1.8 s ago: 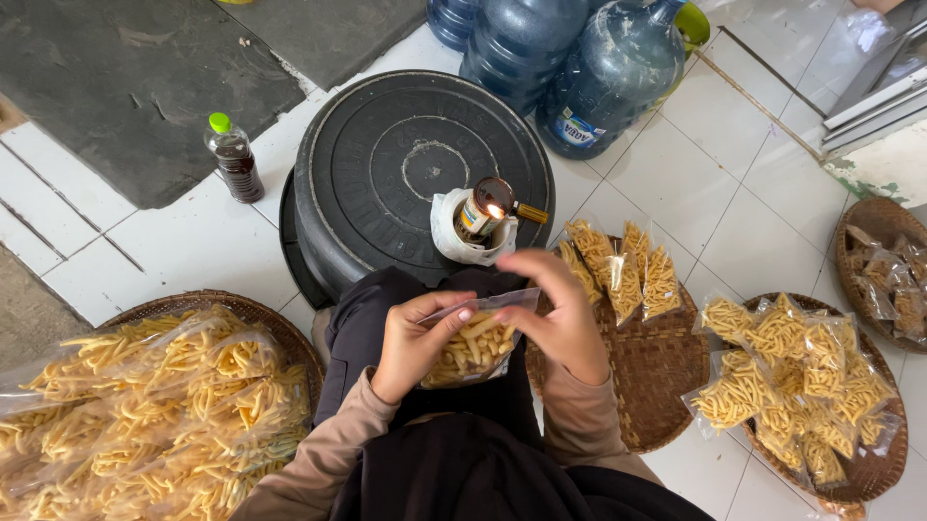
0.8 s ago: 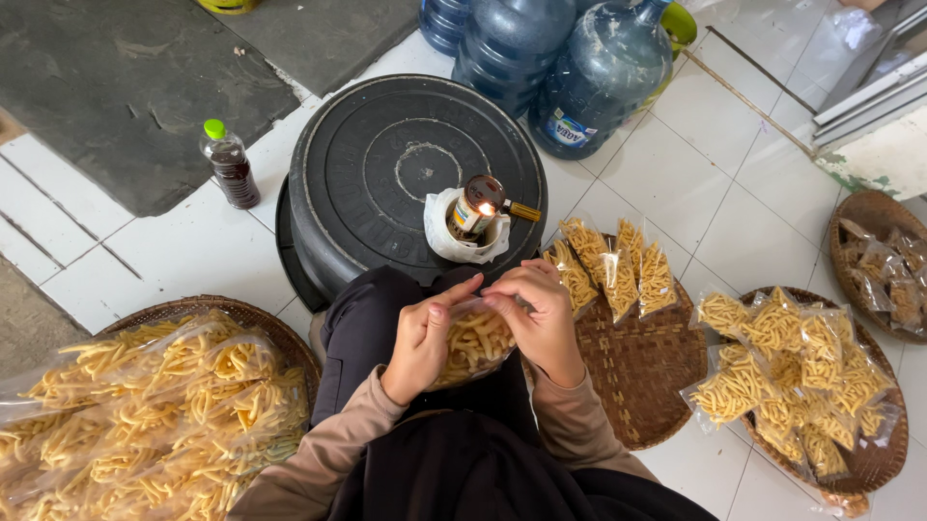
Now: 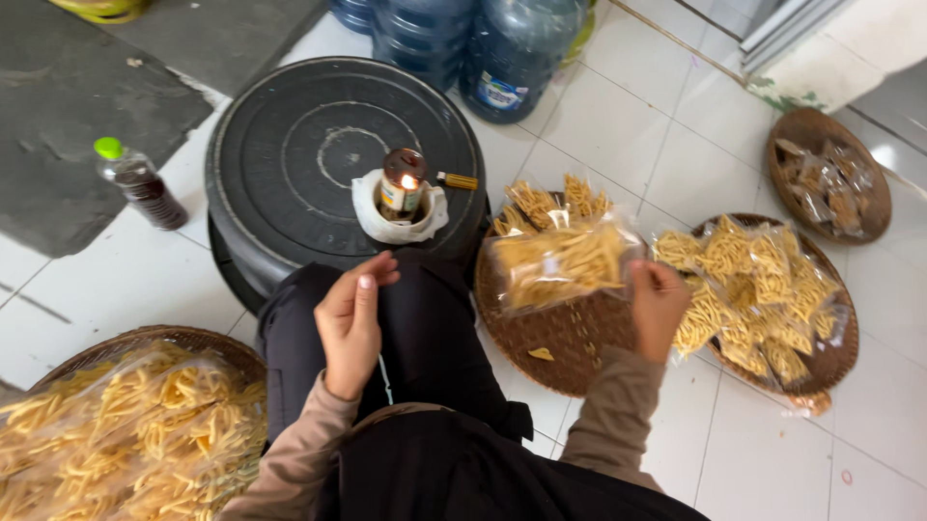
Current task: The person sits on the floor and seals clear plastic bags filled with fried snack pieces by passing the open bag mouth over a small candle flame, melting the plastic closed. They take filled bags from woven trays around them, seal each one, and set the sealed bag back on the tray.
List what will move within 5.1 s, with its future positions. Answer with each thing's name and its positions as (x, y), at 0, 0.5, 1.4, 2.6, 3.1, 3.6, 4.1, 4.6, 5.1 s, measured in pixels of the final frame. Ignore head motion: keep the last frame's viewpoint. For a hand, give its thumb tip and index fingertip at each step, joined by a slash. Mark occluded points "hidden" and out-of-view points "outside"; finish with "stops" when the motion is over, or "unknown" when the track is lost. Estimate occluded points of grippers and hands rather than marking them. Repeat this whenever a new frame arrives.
clear bag of yellow snack sticks: (562, 263) (806, 374) stops
clear bag of yellow snack sticks: (587, 201) (587, 201) (616, 204) (424, 285) (432, 316) (409, 299) (434, 320) (399, 379) (404, 363)
left hand: (369, 273)/(385, 256) (410, 285)/(422, 294) (536, 329)/(534, 319) (389, 300)/(398, 226) (439, 280)/(390, 222) (355, 288)/(392, 224) (444, 395)/(392, 240) (377, 317)/(409, 246) (379, 299)/(382, 293)
right hand: (638, 261)/(641, 261) (646, 248)/(638, 256) (619, 223)/(618, 219) (484, 233)/(439, 203) (445, 235)/(418, 197) (463, 269)/(428, 231) (506, 231)/(455, 202) (448, 283)/(435, 269) (439, 283)/(433, 277)

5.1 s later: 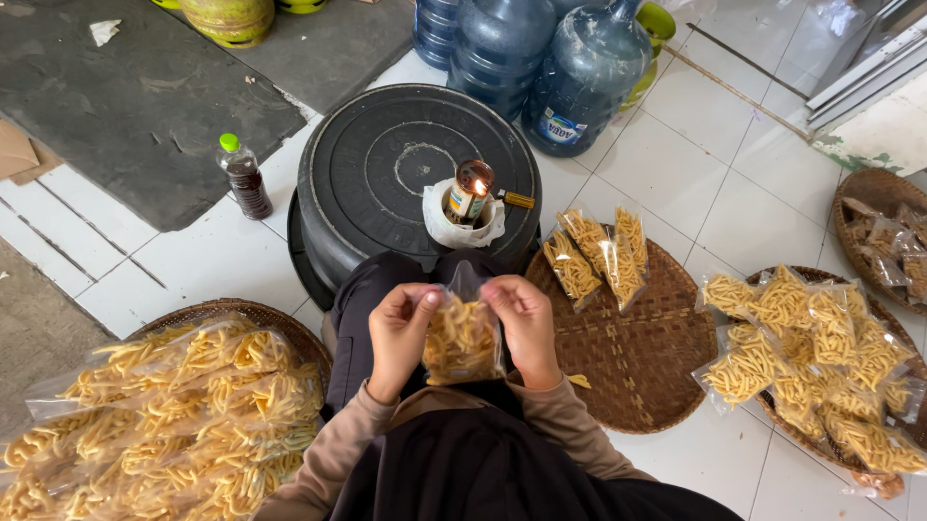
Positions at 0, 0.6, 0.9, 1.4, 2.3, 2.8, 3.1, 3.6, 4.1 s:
left hand: (434, 295)/(437, 290) (419, 288)/(424, 283) (414, 289)/(396, 270) (414, 299)/(426, 294) (430, 316)/(432, 286) (433, 313)/(431, 306) (427, 315)/(445, 292) (459, 317)/(459, 314) (459, 321)/(459, 316)
right hand: (491, 287)/(485, 282) (504, 277)/(500, 280) (502, 281)/(507, 272) (511, 298)/(505, 288) (495, 315)/(491, 286) (494, 304)/(500, 296) (493, 311)/(499, 307) (477, 326)/(475, 304) (474, 324)/(473, 317)

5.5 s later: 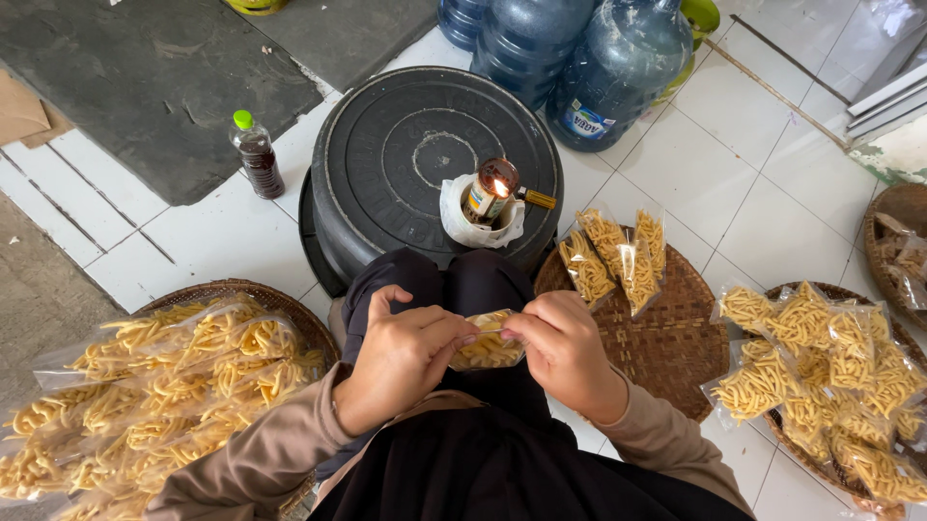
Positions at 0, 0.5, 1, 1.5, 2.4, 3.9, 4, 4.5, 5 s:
clear bag of yellow snack sticks: (485, 343) (485, 350) (486, 354) (492, 335) (495, 321) (505, 316) (505, 312) (506, 304) (510, 299)
left hand: (459, 337)/(469, 335) (438, 331)/(443, 327) (495, 310)/(486, 312) (485, 273)/(483, 269) (488, 247)/(486, 242) (488, 238)/(484, 240) (484, 235)/(480, 242) (481, 229)/(477, 237) (485, 225)/(482, 233)
right hand: (515, 328)/(509, 334) (520, 330)/(519, 334) (504, 300)/(507, 299) (521, 261)/(510, 269) (502, 255)/(499, 240) (510, 241)/(506, 241) (511, 234)/(507, 235) (505, 223)/(502, 227) (509, 220)/(505, 224)

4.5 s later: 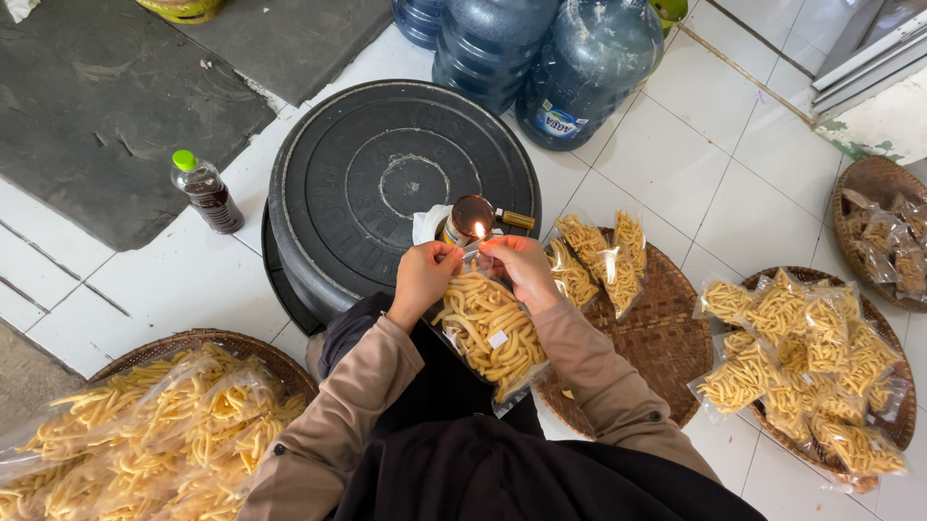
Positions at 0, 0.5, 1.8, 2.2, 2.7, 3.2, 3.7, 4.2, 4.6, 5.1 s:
clear bag of yellow snack sticks: (491, 327) (495, 322) (503, 312) (504, 310) (506, 309) (499, 315) (498, 320) (499, 313) (501, 311) (506, 307)
right hand: (484, 242)/(481, 246) (487, 238)/(484, 242) (500, 230)/(497, 234) (501, 226)/(498, 230) (502, 225)/(498, 228) (494, 233)/(491, 235) (488, 239)/(486, 242) (492, 232)/(486, 235) (495, 226)/(493, 231) (499, 222)/(499, 227)

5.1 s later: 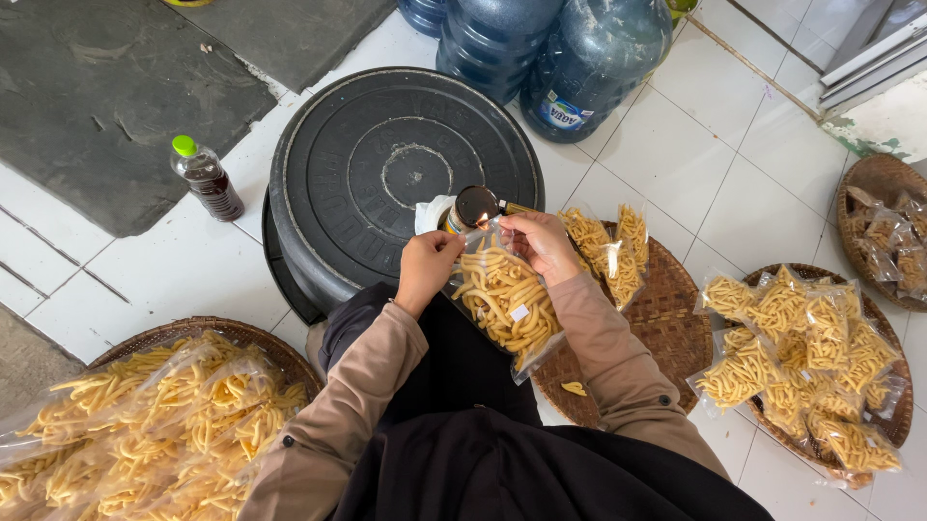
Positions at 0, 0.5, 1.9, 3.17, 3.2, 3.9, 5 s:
clear bag of yellow snack sticks: (507, 300) (511, 296) (520, 289) (526, 283) (526, 283) (531, 282) (542, 277)
left hand: (461, 238)/(459, 246) (465, 236)/(463, 242) (466, 237)/(465, 244) (464, 241)/(448, 222) (464, 241)/(448, 222) (468, 238)/(449, 222) (476, 232)/(451, 232)
right hand: (502, 214)/(502, 219) (508, 212)/(509, 216) (526, 207)/(524, 211) (536, 203)/(535, 207) (536, 202)/(535, 207) (544, 201)/(544, 205) (557, 196)/(555, 199)

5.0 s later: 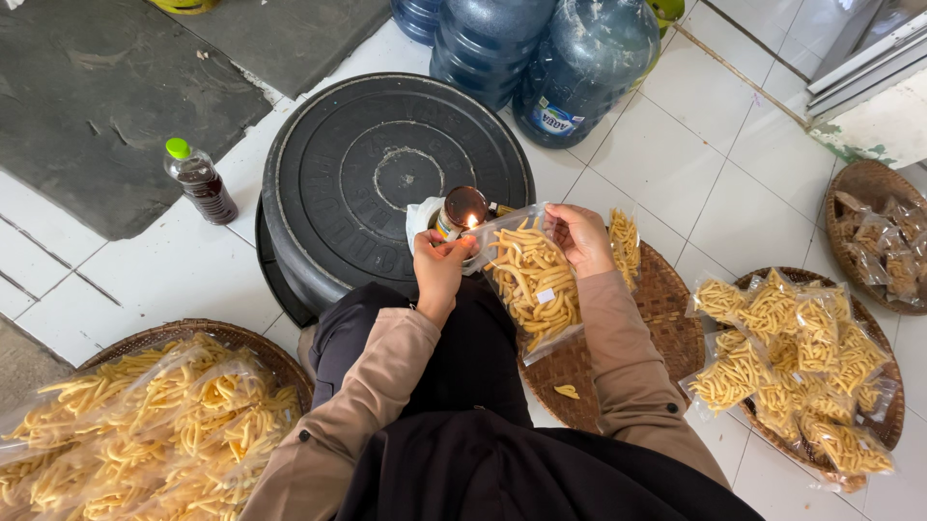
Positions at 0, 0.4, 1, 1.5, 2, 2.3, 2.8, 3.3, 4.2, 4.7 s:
clear bag of yellow snack sticks: (533, 279) (536, 278) (539, 277) (542, 278) (541, 276) (542, 275) (541, 273) (534, 272) (519, 278) (510, 285)
left hand: (468, 235)/(443, 235) (472, 232)/(444, 236) (476, 230)/(449, 233) (478, 229)/(450, 234) (478, 229)/(449, 235) (479, 227)/(450, 233) (474, 227)/(447, 232) (468, 229)/(442, 235) (453, 237)/(428, 241) (441, 244)/(417, 249)
right hand: (547, 199)/(546, 202) (552, 197)/(550, 200) (558, 198)/(556, 200) (562, 198)/(558, 201) (559, 198)/(558, 203) (562, 196)/(560, 201) (558, 193)/(556, 198) (546, 193)/(547, 196) (529, 197)/(531, 201) (514, 202)/(513, 206)

